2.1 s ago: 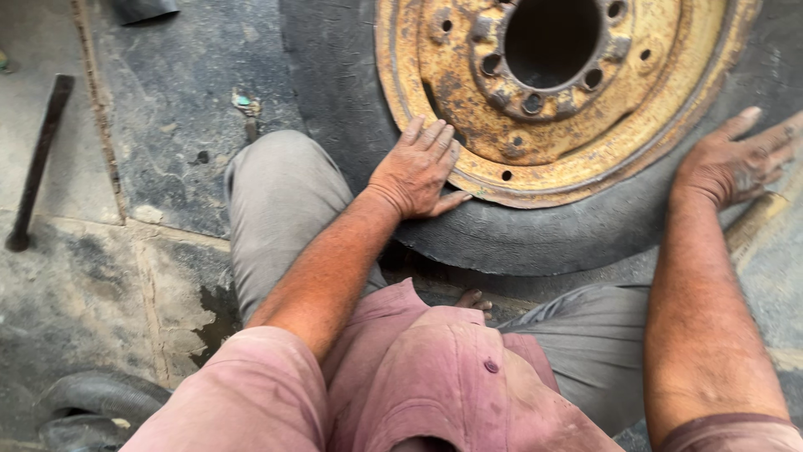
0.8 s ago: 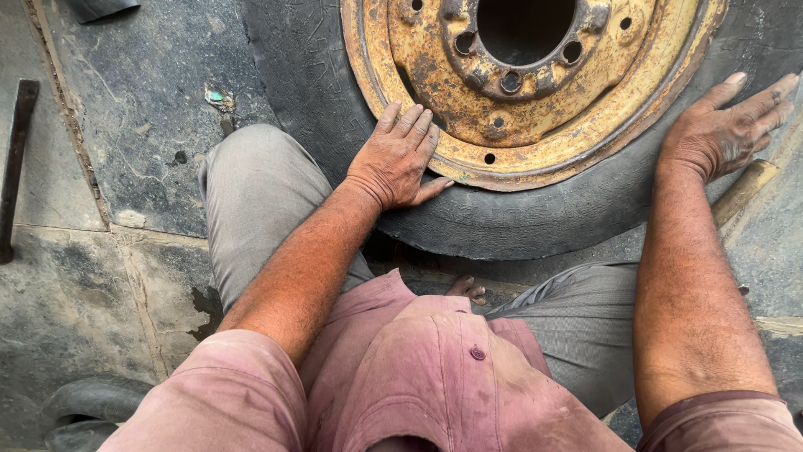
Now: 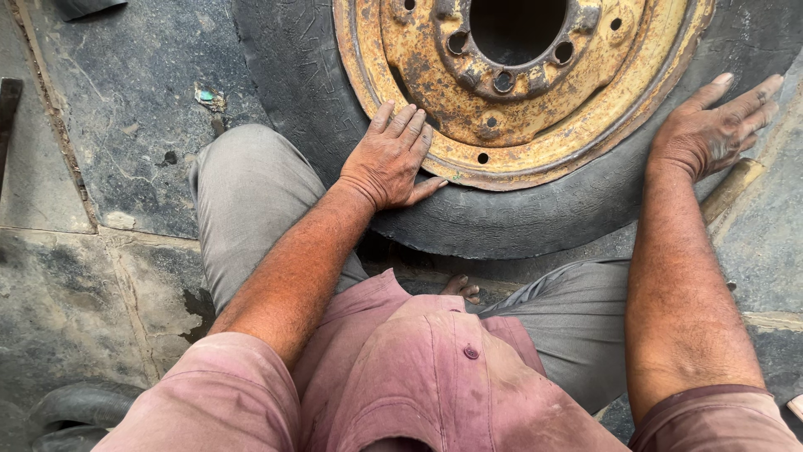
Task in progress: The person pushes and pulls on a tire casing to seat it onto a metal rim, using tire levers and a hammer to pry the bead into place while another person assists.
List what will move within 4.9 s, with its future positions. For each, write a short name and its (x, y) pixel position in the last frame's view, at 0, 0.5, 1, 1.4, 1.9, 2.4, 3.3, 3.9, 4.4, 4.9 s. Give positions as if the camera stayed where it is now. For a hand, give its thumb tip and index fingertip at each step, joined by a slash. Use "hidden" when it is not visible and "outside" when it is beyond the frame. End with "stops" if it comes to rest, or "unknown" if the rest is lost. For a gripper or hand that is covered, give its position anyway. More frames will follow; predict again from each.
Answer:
left hand: (444, 183)/(426, 124) (444, 181)/(425, 124) (443, 178)/(425, 119) (384, 20)/outside (372, 20)/outside (371, 17)/outside (375, 20)/outside (368, 24)/outside (367, 23)/outside (364, 19)/outside
right hand: (723, 93)/(781, 82) (723, 93)/(780, 83) (718, 88)/(779, 81) (718, 85)/(781, 73) (719, 92)/(773, 90) (729, 79)/(790, 77) (736, 87)/(797, 84) (743, 88)/(802, 85) (739, 104)/(779, 79) (749, 87)/outside

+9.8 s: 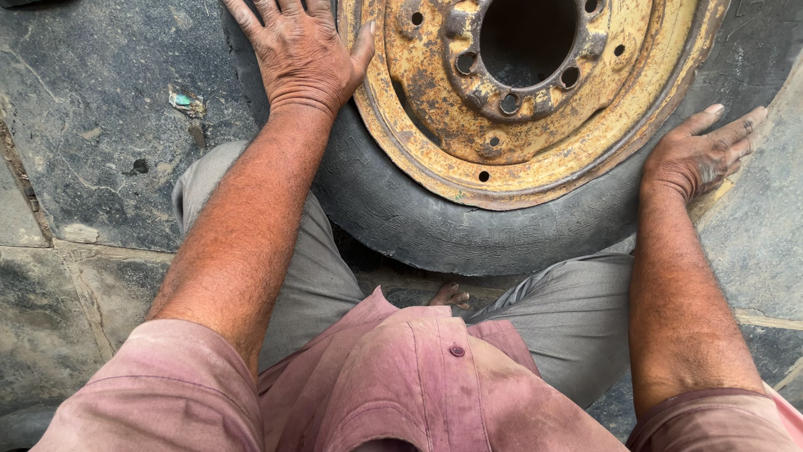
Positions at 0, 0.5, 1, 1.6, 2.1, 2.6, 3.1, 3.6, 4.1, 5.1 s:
right hand: (713, 117)/(766, 112) (714, 118)/(767, 110) (713, 115)/(765, 114) (709, 113)/(762, 111) (711, 113)/(765, 108) (714, 111)/(766, 107) (709, 155)/(721, 106) (690, 106)/(732, 109) outside (496, 18)/outside

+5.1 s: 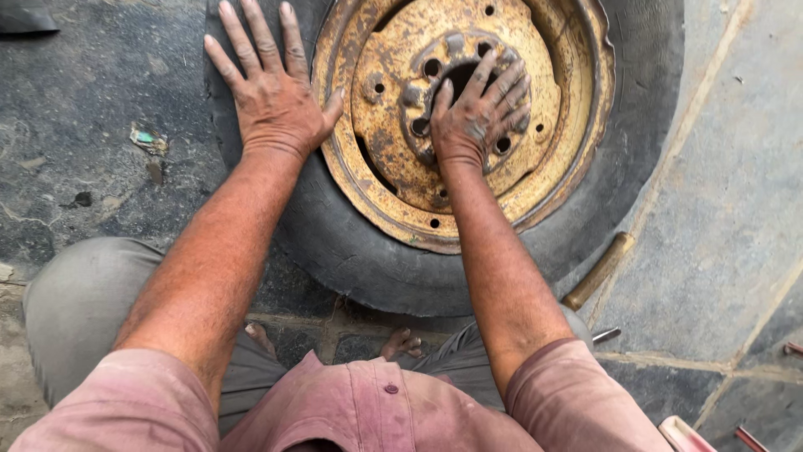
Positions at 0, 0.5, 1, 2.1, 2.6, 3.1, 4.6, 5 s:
long steel tire lever with flat tip: (605, 336) (605, 336) (605, 336) (605, 336) (605, 336) (605, 336) (511, 426) outside
left hand: (345, 86)/(281, 1) (350, 94)/(294, 13) (361, 157)/(326, 90) (394, 255)/(375, 197) (400, 266)/(382, 206) (381, 251)/(362, 195) (399, 260)/(387, 202) (399, 256)/(385, 199)
right hand: (448, 85)/(497, 52) (549, 223)/(589, 231) (535, 227)/(581, 239) (528, 236)/(572, 244) (528, 243)/(571, 258) (546, 308)/(542, 304) (457, 425)/(457, 427) (473, 440)/(471, 441)

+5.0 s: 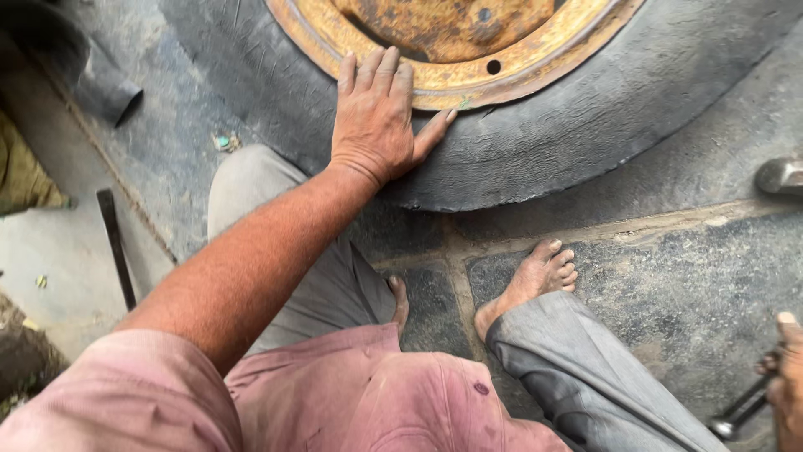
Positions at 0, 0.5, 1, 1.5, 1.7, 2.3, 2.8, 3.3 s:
long steel tire lever with flat tip: (757, 397) (736, 284) (713, 160) (688, 208) (660, 204) (641, 193) (670, 208) (649, 196)
left hand: (446, 112)/(399, 58) (450, 93)/(402, 36) (448, 90)/(401, 40) (455, 93)/(405, 38) (458, 97)/(409, 37) (457, 94)/(410, 29) (455, 91)/(408, 34) (457, 88)/(412, 39)
right hand: (737, 320)/(734, 322) (726, 336)/(722, 339) (713, 327)/(710, 332) (734, 343)/(739, 348) (711, 323)/(727, 322) (666, 295)/(701, 309) (739, 345)/(764, 355) (702, 320)/(727, 337)

